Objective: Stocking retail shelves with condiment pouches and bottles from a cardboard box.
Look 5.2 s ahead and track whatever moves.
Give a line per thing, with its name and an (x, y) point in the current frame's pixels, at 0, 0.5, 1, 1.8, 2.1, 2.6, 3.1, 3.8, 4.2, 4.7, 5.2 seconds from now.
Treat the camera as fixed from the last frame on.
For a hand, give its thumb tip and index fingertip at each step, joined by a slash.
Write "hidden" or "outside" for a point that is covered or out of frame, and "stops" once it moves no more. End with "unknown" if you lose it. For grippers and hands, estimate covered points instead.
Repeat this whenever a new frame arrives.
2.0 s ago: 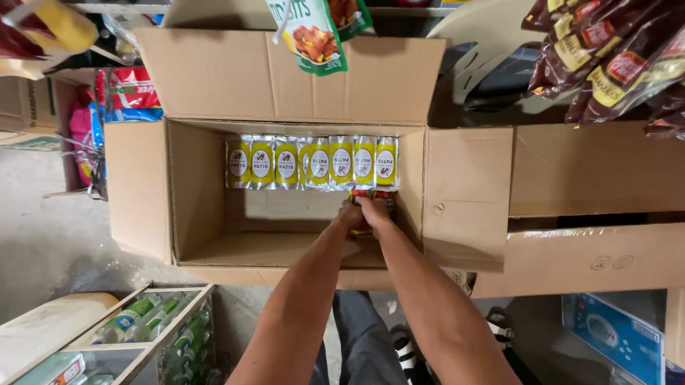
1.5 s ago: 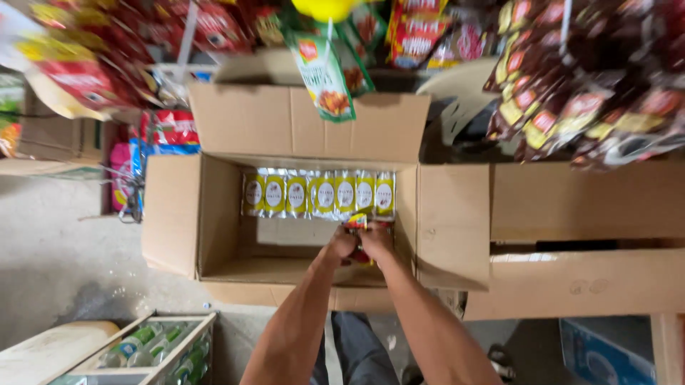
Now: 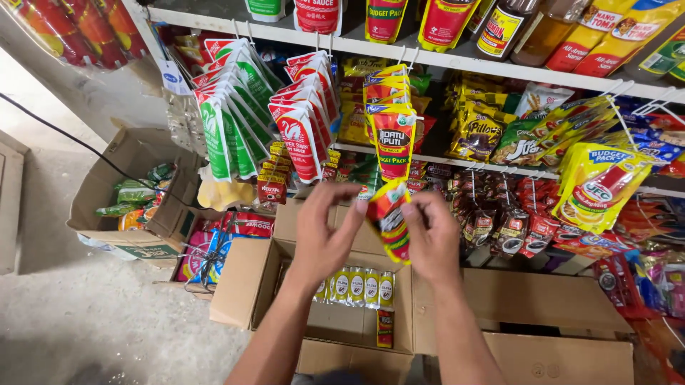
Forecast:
red and yellow Datu Puti soy sauce pouch: (393, 221) (413, 161) (407, 162) (369, 95) stops
red and yellow Datu Puti soy sauce pouch: (384, 328) (384, 328) (384, 328) (384, 328) (384, 328) (388, 332) (385, 346) (365, 342) (366, 311) (352, 252) (378, 165)
left hand: (364, 202)/(358, 189) (409, 110)/(407, 111) (410, 106)/(413, 100) (385, 153)/(370, 120) (369, 245)/(367, 235) (366, 313)/(366, 333) (367, 343)/(365, 348) (375, 312)/(377, 323) (367, 282)/(368, 285) (353, 223)/(358, 235) (383, 115)/(388, 120)
right hand: (405, 206)/(405, 206) (425, 135)/(429, 138) (418, 134)/(422, 138) (431, 192)/(432, 193) (402, 292)/(406, 287) (381, 326)/(383, 335) (378, 337)/(383, 339) (367, 330)/(368, 320) (362, 323)/(370, 293) (351, 267)/(346, 259) (395, 124)/(389, 122)

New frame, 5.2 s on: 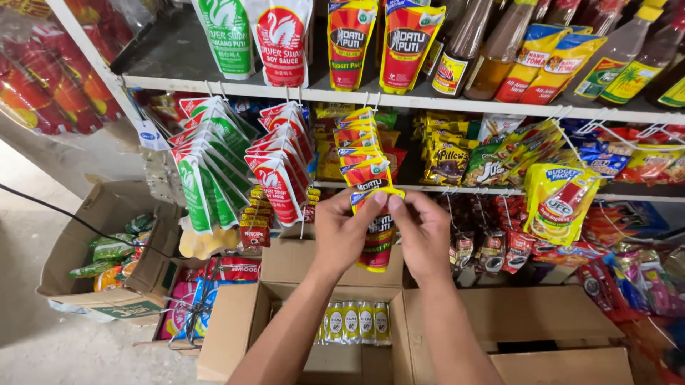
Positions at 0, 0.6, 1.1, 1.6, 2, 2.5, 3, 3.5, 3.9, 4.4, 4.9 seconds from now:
red and yellow Datu Puti soy sauce pouch: (377, 228) (376, 214) (370, 214) (372, 213) (371, 212) (373, 207) (384, 206) (382, 208) (286, 158) stops
left hand: (381, 198)/(385, 199) (376, 177)/(382, 175) (367, 176)/(375, 180) (369, 177)/(376, 179) (365, 178)/(371, 180) (331, 184)/(339, 165) (331, 169)/(336, 150) (340, 168)/(366, 159) (346, 251)/(349, 269) (332, 290)/(316, 242) (126, 176)/(119, 158)
right hand: (391, 202)/(386, 198) (393, 174)/(386, 180) (389, 178)/(385, 178) (393, 175)/(394, 175) (388, 176)/(388, 176) (403, 176)/(377, 166) (426, 153)/(398, 143) (411, 149)/(385, 146) (394, 241)/(388, 248) (328, 234)/(297, 236) (233, 155)/(229, 150)

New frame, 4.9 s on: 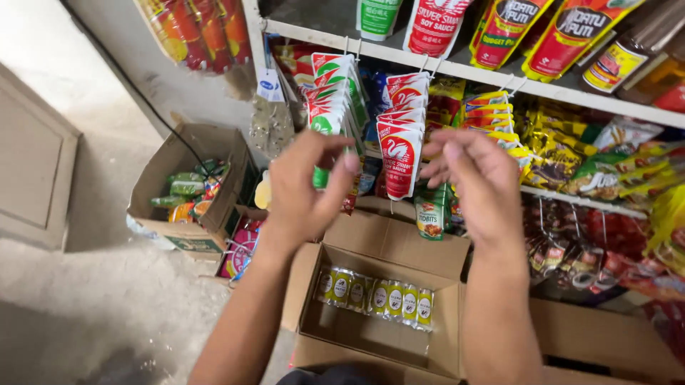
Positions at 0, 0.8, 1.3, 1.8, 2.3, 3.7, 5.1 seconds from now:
red and white Silver Swan soy sauce pouch: (437, 24) (444, 13) (441, 11) (443, 10) (440, 11) outside outside
left hand: (354, 161)/(348, 140) (413, 31)/(408, 16) (417, 35)/(411, 23) (422, 31)/(412, 19) (413, 39)/(410, 20) outside outside
right hand: (450, 148)/(434, 140) (438, 26)/(457, 23) (439, 28)/(449, 30) (445, 20)/(451, 24) (450, 45)/(447, 39) outside outside

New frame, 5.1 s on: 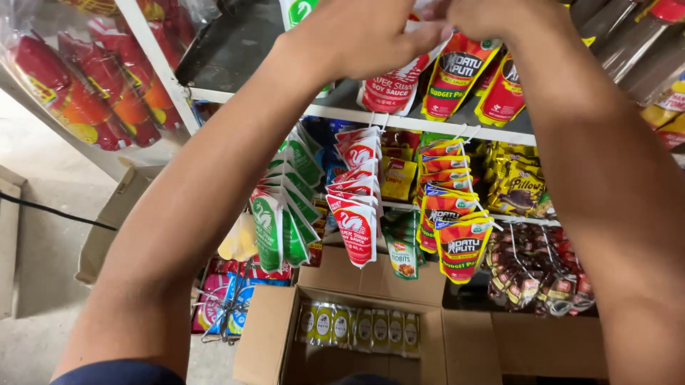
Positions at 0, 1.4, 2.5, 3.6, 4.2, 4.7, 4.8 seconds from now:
left hand: (440, 34)/(429, 11) (376, 7)/outside outside outside outside outside outside
right hand: (446, 26)/(435, 17) outside outside outside outside outside outside

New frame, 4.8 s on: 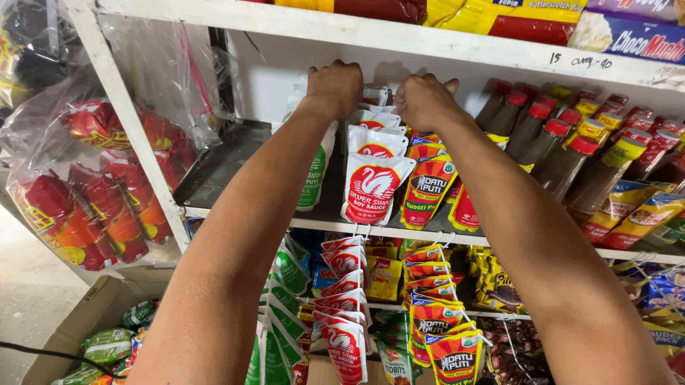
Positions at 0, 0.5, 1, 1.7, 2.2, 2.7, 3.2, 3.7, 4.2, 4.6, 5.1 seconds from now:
red and white Silver Swan soy sauce pouch: (375, 97) (370, 114) (374, 101) (371, 98) (368, 101) (369, 101) (370, 98) (370, 99) (372, 100) (364, 87) (364, 87)
left hand: (352, 97)/(352, 84) (348, 99)/(340, 86) (347, 96)/(357, 81) (342, 85)/(355, 71) (342, 74)/(347, 61) (338, 78)/(347, 73) (337, 73)/(345, 72) (338, 75)/(347, 73) (341, 77)/(350, 78) (345, 79)/(353, 62) (289, 99)/(287, 99)
right hand: (397, 114)/(401, 110) (399, 104)/(396, 102) (388, 88)/(388, 82) (396, 105)/(389, 93) (407, 88)/(385, 82) (403, 92)/(388, 90) (399, 92)/(390, 87) (400, 97)/(394, 85) (408, 92)/(406, 84) (400, 88)/(411, 89) (381, 105)/(391, 108)

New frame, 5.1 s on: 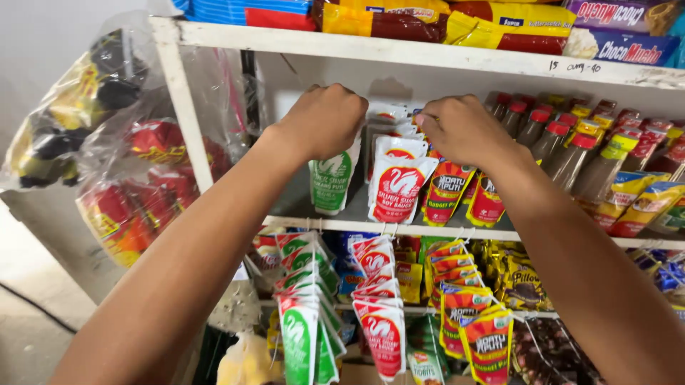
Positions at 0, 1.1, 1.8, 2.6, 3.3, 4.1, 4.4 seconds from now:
green and white Silver Swan vinegar pouch: (332, 178) (332, 178) (332, 178) (336, 167) (342, 167) stops
left hand: (355, 121)/(351, 122) outside/(297, 338) (305, 170)/(297, 153) (300, 137)/(313, 143) (304, 130)/(340, 129) (296, 120)/(318, 127) (302, 122)/(331, 125)
right hand: (419, 122)/(424, 124) outside (334, 186)/(337, 164) (328, 178)/(332, 163) (322, 182)/(332, 156) (378, 138)/(356, 135) (377, 138)/(355, 131)

